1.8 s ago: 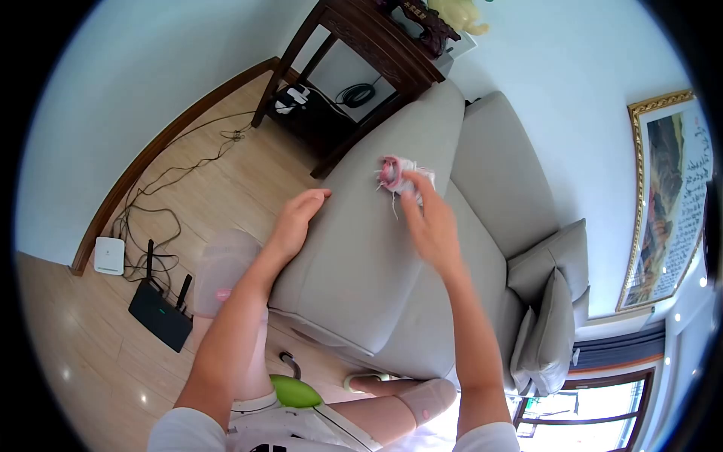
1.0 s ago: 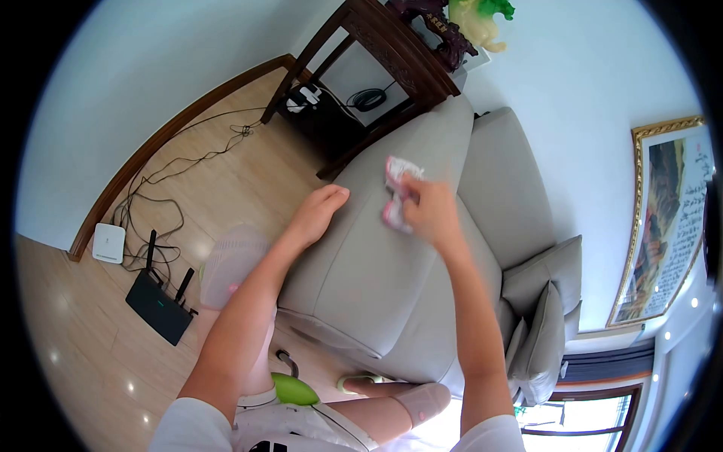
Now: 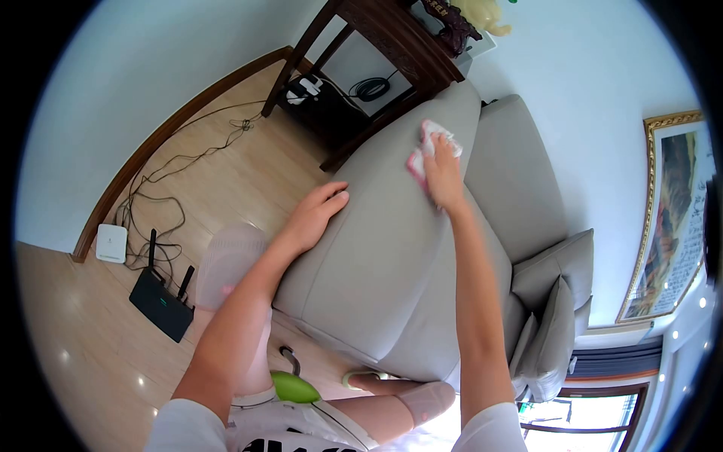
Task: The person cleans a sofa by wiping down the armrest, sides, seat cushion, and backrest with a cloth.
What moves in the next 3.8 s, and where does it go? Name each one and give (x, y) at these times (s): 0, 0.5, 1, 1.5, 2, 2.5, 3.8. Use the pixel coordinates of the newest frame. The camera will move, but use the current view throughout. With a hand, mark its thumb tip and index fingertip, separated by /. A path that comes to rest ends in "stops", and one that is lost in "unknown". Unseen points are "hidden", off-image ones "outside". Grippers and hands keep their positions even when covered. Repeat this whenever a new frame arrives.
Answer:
white cloth with pink trim: (433, 150) (365, 238) (342, 214) (380, 323) (431, 242) (384, 336) (406, 339)
left hand: (342, 193)/(344, 186) (336, 196)/(344, 193) (318, 179)/(330, 183) (331, 263)/(339, 226) (352, 286)/(360, 250) (349, 286)/(357, 250) (399, 380)/(411, 349)
right hand: (424, 154)/(435, 134) (347, 253)/(378, 200) (331, 221)/(333, 198) (355, 347)/(380, 325) (455, 240)/(449, 223) (384, 340)/(387, 314) (379, 375)/(400, 353)

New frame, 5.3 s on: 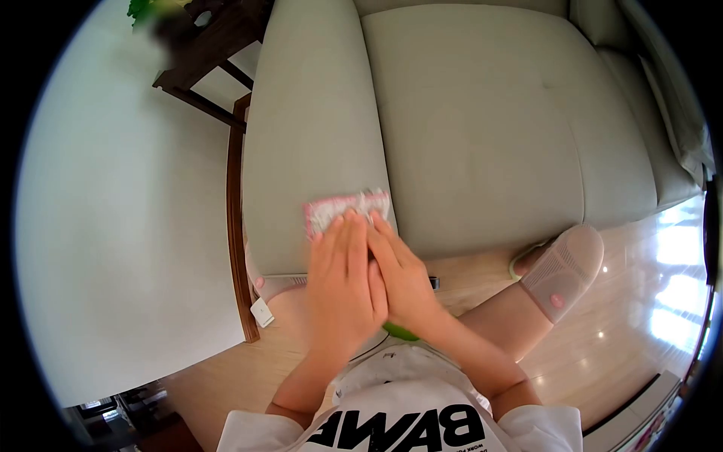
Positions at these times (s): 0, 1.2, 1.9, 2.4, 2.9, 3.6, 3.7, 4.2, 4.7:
white cloth with pink trim: (348, 217) (336, 219) (376, 233) (277, 227) (213, 341) (270, 304) (269, 304) (270, 307) (260, 310)
black router with antennas: (292, 324) (292, 324) (292, 324) (292, 324) (292, 324) (305, 317) (303, 322) (277, 357) (257, 359)
left hand: (369, 261)/(359, 217) (286, 242)/(280, 205) (287, 239)/(277, 206) (247, 260)/(252, 243) (253, 325)/(257, 318) (344, 303)/(335, 295) (342, 308)/(334, 301) (317, 353)/(316, 348) (313, 362)/(314, 366)
right hand: (364, 265)/(365, 224) (342, 257)/(328, 222) (363, 261)/(371, 225) (262, 239)/(249, 224) (208, 332)/(206, 329) (256, 295)/(258, 290) (255, 293)/(258, 290) (257, 298)/(259, 293) (249, 302)/(252, 298)

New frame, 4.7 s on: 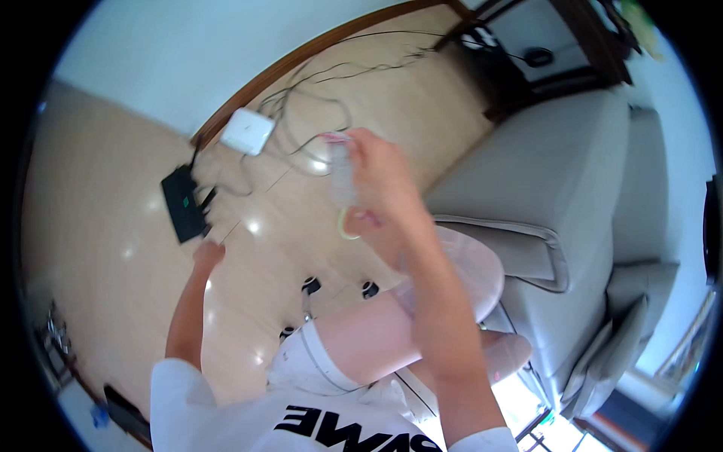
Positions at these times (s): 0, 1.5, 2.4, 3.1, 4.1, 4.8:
white cloth with pink trim: (343, 172) (605, 192) (568, 172) (579, 187) (607, 111) (602, 113)
left hand: (223, 245)/(214, 248) (595, 249)/(615, 207) (587, 166)/(566, 137) (585, 201)/(590, 160) (617, 114)/(614, 97) (612, 114)/(610, 97)
right hand: (352, 145)/(350, 141) (616, 195)/(611, 198) (612, 193)/(617, 187) (621, 175)/(626, 170) (635, 136)/(628, 135) (631, 133)/(627, 134)

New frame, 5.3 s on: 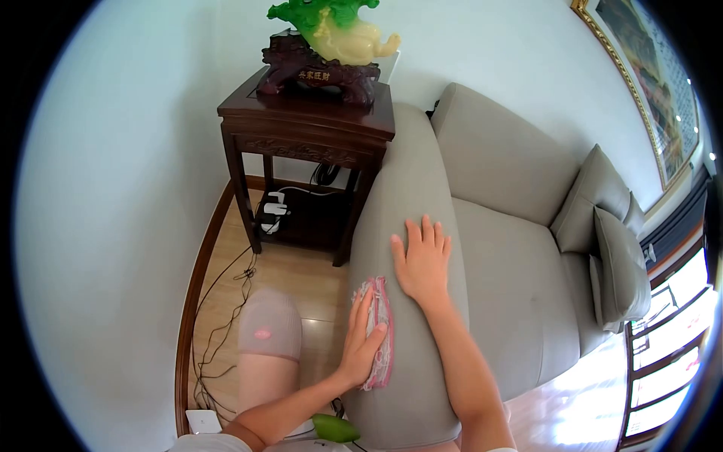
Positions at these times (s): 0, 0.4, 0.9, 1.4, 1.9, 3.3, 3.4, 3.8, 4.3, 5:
white cloth with pink trim: (375, 331) (375, 225) (376, 318) (364, 281) (371, 248) (379, 288) (380, 253) (347, 319) (371, 266) (370, 246)
left hand: (384, 326)/(370, 289) (375, 205)/(374, 193) (382, 309)/(373, 274) (362, 258)/(364, 238) (371, 231)/(372, 213) (388, 280)/(382, 245) (383, 241)/(378, 212) (343, 299)/(350, 294) (373, 254)/(366, 231) (371, 236)/(366, 216)
right hand: (399, 239)/(411, 223) (402, 234)/(414, 218) (400, 234)/(410, 220) (406, 230)/(412, 219) (407, 226)/(411, 219) (406, 227)/(409, 218) (407, 227)/(411, 218) (409, 225)/(411, 219) (409, 226)/(412, 218) (405, 232)/(411, 218)

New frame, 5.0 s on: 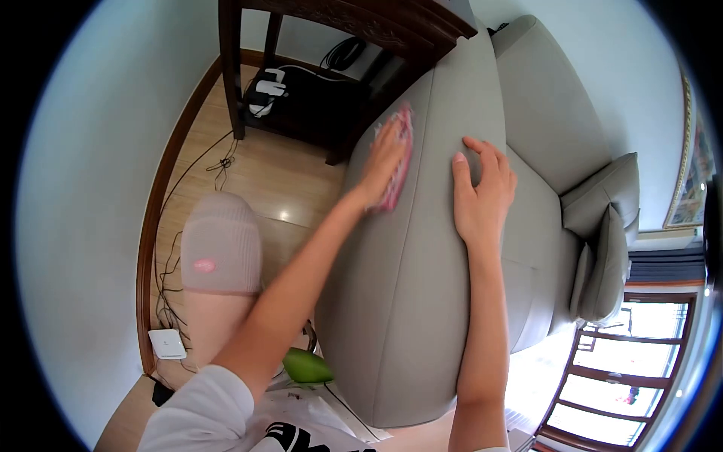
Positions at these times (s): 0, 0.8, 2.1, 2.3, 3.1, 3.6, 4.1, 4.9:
white cloth with pink trim: (394, 158) (356, 237) (355, 192) (342, 223) (348, 213) (364, 172) (336, 236) (334, 241)
left hand: (401, 146)/(397, 118) (364, 222)/(358, 197) (353, 176)/(353, 166) (339, 203)/(341, 199) (344, 193)/(346, 193) (362, 155)/(359, 149) (336, 212)/(336, 212) (333, 219)/(336, 215)
right hand: (461, 160)/(469, 143) (462, 160)/(469, 142) (371, 175)/(368, 165) (375, 179)/(371, 169) (369, 171)/(373, 167) (367, 169)/(371, 163) (378, 165)/(377, 167) (370, 153)/(371, 147)

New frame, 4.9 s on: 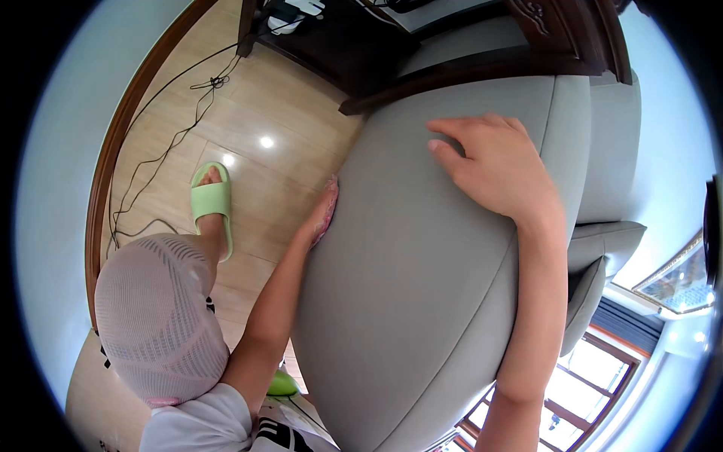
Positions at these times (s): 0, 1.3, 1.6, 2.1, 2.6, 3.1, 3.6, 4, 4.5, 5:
white cloth with pink trim: (328, 209) (363, 207) (442, 222) (316, 236) (376, 188) (385, 201) (305, 252) (314, 276) (343, 326) (345, 331)
left hand: (334, 183)/(336, 176) (372, 194)/(369, 169) (459, 252)/(473, 201) (320, 215)/(318, 207) (386, 182)/(379, 152) (400, 191)/(395, 156) (306, 226)/(310, 225) (320, 257)/(326, 240) (364, 327)/(370, 267) (366, 334)/(358, 279)
right hand: (446, 143)/(442, 132) outside (383, 273)/(359, 265) (414, 235)/(415, 236) (427, 221)/(397, 192) (412, 214)/(411, 212) (401, 215)/(414, 214) (412, 188)/(414, 182) (386, 365)/(388, 343) (381, 372)/(386, 353)

